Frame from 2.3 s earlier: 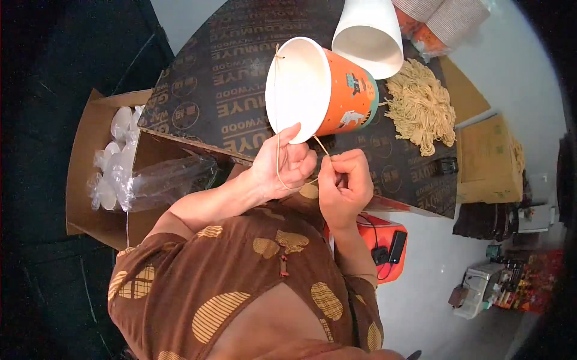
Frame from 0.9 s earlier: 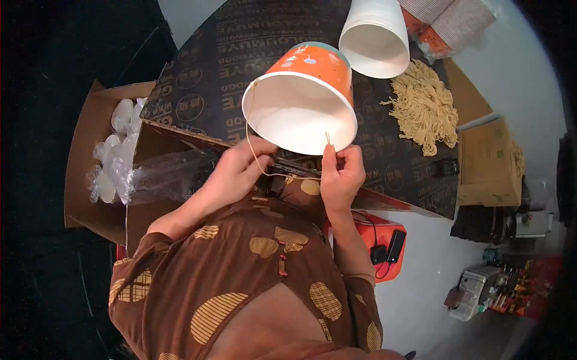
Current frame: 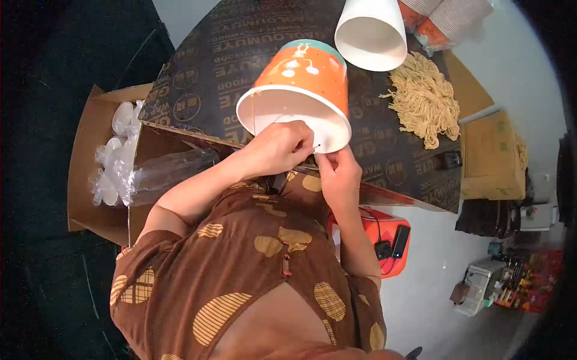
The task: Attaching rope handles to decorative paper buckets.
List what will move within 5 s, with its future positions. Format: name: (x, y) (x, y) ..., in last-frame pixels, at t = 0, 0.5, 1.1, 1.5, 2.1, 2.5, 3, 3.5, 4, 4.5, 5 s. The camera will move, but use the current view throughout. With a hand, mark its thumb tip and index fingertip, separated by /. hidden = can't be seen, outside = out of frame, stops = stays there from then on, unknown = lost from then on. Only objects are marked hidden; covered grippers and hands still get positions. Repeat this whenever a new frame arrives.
orange paper bucket: (296, 94) (298, 97) (316, 101) (323, 105) (328, 105) (323, 102) (306, 87) (305, 47) (299, 42) (297, 40) (305, 37)
tan rope handle: (254, 126) (261, 131) (278, 129) (283, 130) (284, 129) (282, 129) (270, 117) (295, 110) (300, 103) (288, 85) (276, 67)
left hand: (307, 148)/(303, 146) (309, 164)/(302, 162) (321, 166)/(319, 165) (325, 165)/(327, 161) (322, 166)/(325, 163) (320, 163)/(324, 161) (321, 140)/(317, 141) (326, 87)/(324, 89) (322, 86)/(320, 85) (324, 86)/(325, 83) (325, 85)/(327, 77)
right hand: (318, 152)/(327, 149) (323, 162)/(323, 164) (326, 165)/(324, 165) (329, 174)/(333, 171) (336, 174)/(340, 165) (333, 164)/(337, 159) (329, 150)/(331, 146) (335, 94)/(336, 91) (333, 89)/(333, 84) (336, 84)/(336, 73) (336, 85)/(336, 78)

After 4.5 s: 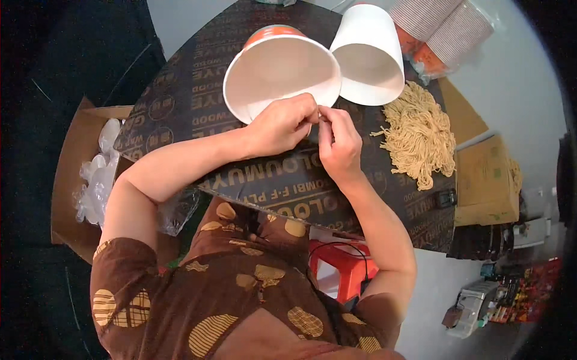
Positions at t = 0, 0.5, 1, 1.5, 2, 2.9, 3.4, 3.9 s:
orange paper bucket: (281, 70) (291, 67) (283, 70) (288, 71) (287, 72) (284, 72) (265, 90) (268, 87)
tan rope handle: (270, 122) (256, 100) (245, 104) (245, 103) (242, 103) (247, 105) (254, 101) (247, 103)
right hand: (323, 122)/(322, 110) (323, 123)/(323, 115) (328, 121)/(323, 107) (322, 127)/(323, 121) (327, 130)/(328, 127) (325, 127)/(325, 125) (320, 122)/(320, 120) (318, 126)/(317, 127)

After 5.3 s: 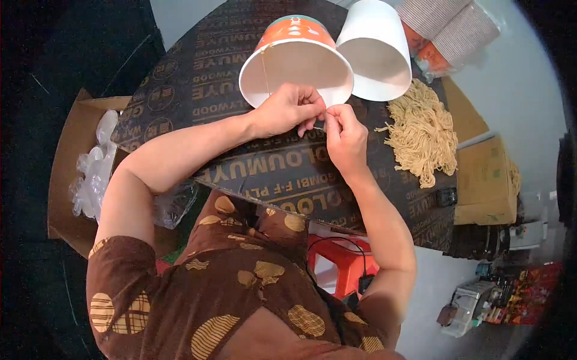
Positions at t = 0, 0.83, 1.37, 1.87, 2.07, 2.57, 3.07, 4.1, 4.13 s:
left hand: (324, 107)/(322, 113) (317, 115)/(315, 114) (313, 112)/(309, 114) (314, 111)/(309, 113) (315, 115)/(311, 115) (315, 115)/(311, 115) (314, 114)/(311, 113) (308, 112)/(305, 114) (308, 113)/(304, 114)
right hand: (328, 115)/(330, 112) (330, 113)/(330, 113) (332, 112)/(333, 109) (327, 116)/(329, 109) (324, 115)/(329, 110) (326, 116)/(327, 112) (325, 117)/(324, 113) (332, 119)/(336, 121) (332, 119)/(337, 122)

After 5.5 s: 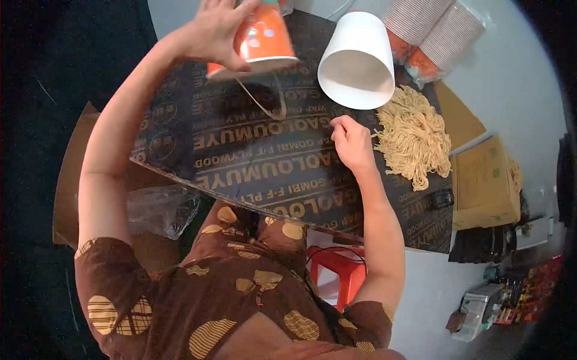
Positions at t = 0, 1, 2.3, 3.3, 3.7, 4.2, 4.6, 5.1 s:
orange paper bucket: (255, 39) (200, 61) stops
orange paper bucket: hidden (354, 78) (343, 98) (297, 99) (293, 95) stops
left hand: (249, 68)/outside (324, 63)/(318, 53) (302, 85)/(309, 76) (256, 76)/(267, 71) (250, 69)/(258, 64) stops
right hand: (337, 124)/(334, 124) (395, 113)/(392, 117) (404, 110)/(388, 119) (414, 125)/(414, 125) (413, 141)/(411, 136) (405, 145)/(402, 138) (403, 146)/(401, 140) (400, 143)/(400, 140)

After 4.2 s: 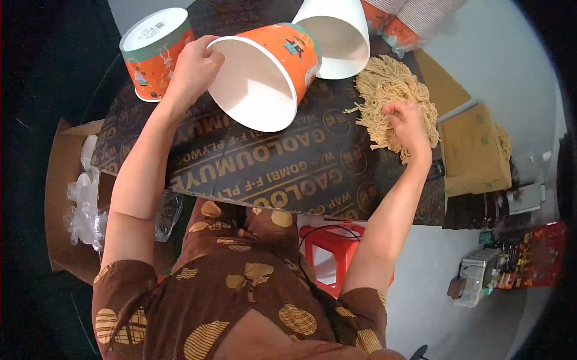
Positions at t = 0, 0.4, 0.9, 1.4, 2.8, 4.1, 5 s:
orange paper bucket: (264, 75) (265, 75) (265, 76) (274, 75) (274, 75) (276, 82) (276, 74)
tan rope handle: hidden hidden hidden (329, 110) (305, 120) hidden (306, 103)
left hand: (215, 54)/(223, 44) (216, 54)/(223, 44) (216, 54)/(223, 45) (226, 59)/(237, 57) (233, 56)/(240, 56) (297, 120)/(274, 140) (282, 144)/(268, 121)
right hand: (390, 117)/(387, 111) (388, 119)/(386, 113) (385, 116)/(385, 113) (332, 112)/(335, 112) (311, 124)/(320, 129) (296, 130)/(297, 130) (311, 107)/(313, 110)

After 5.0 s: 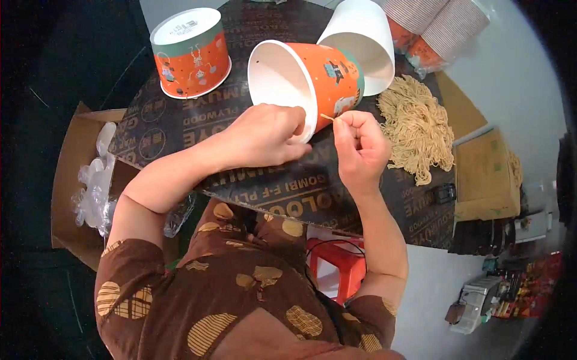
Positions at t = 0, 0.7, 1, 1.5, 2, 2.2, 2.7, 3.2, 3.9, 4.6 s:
orange paper bucket: (304, 85) (310, 79) (311, 79) (311, 83) (310, 81) (309, 81) (316, 78) (310, 71) (279, 74) (266, 73)
tan rope handle: (331, 118) (327, 130) (327, 130) (323, 129) (318, 127) (321, 132) (321, 134) (317, 122) (318, 116) (319, 117)
left hand: (304, 155)/(292, 131) (306, 132)/(290, 130) (307, 135)/(290, 131) (304, 138)/(309, 118) (304, 126)/(303, 128) (302, 125)/(300, 129) (301, 132)/(299, 131) (304, 124)/(303, 122) (301, 118)/(303, 114) (309, 127)/(308, 122)
right hand: (336, 122)/(337, 125) (324, 132)/(333, 132) (325, 132)/(332, 134) (322, 130)/(329, 132) (317, 130)/(325, 131) (306, 134)/(321, 132) (314, 130)/(326, 133) (317, 119)/(326, 127) (316, 119)/(325, 126) (318, 116)/(321, 121)

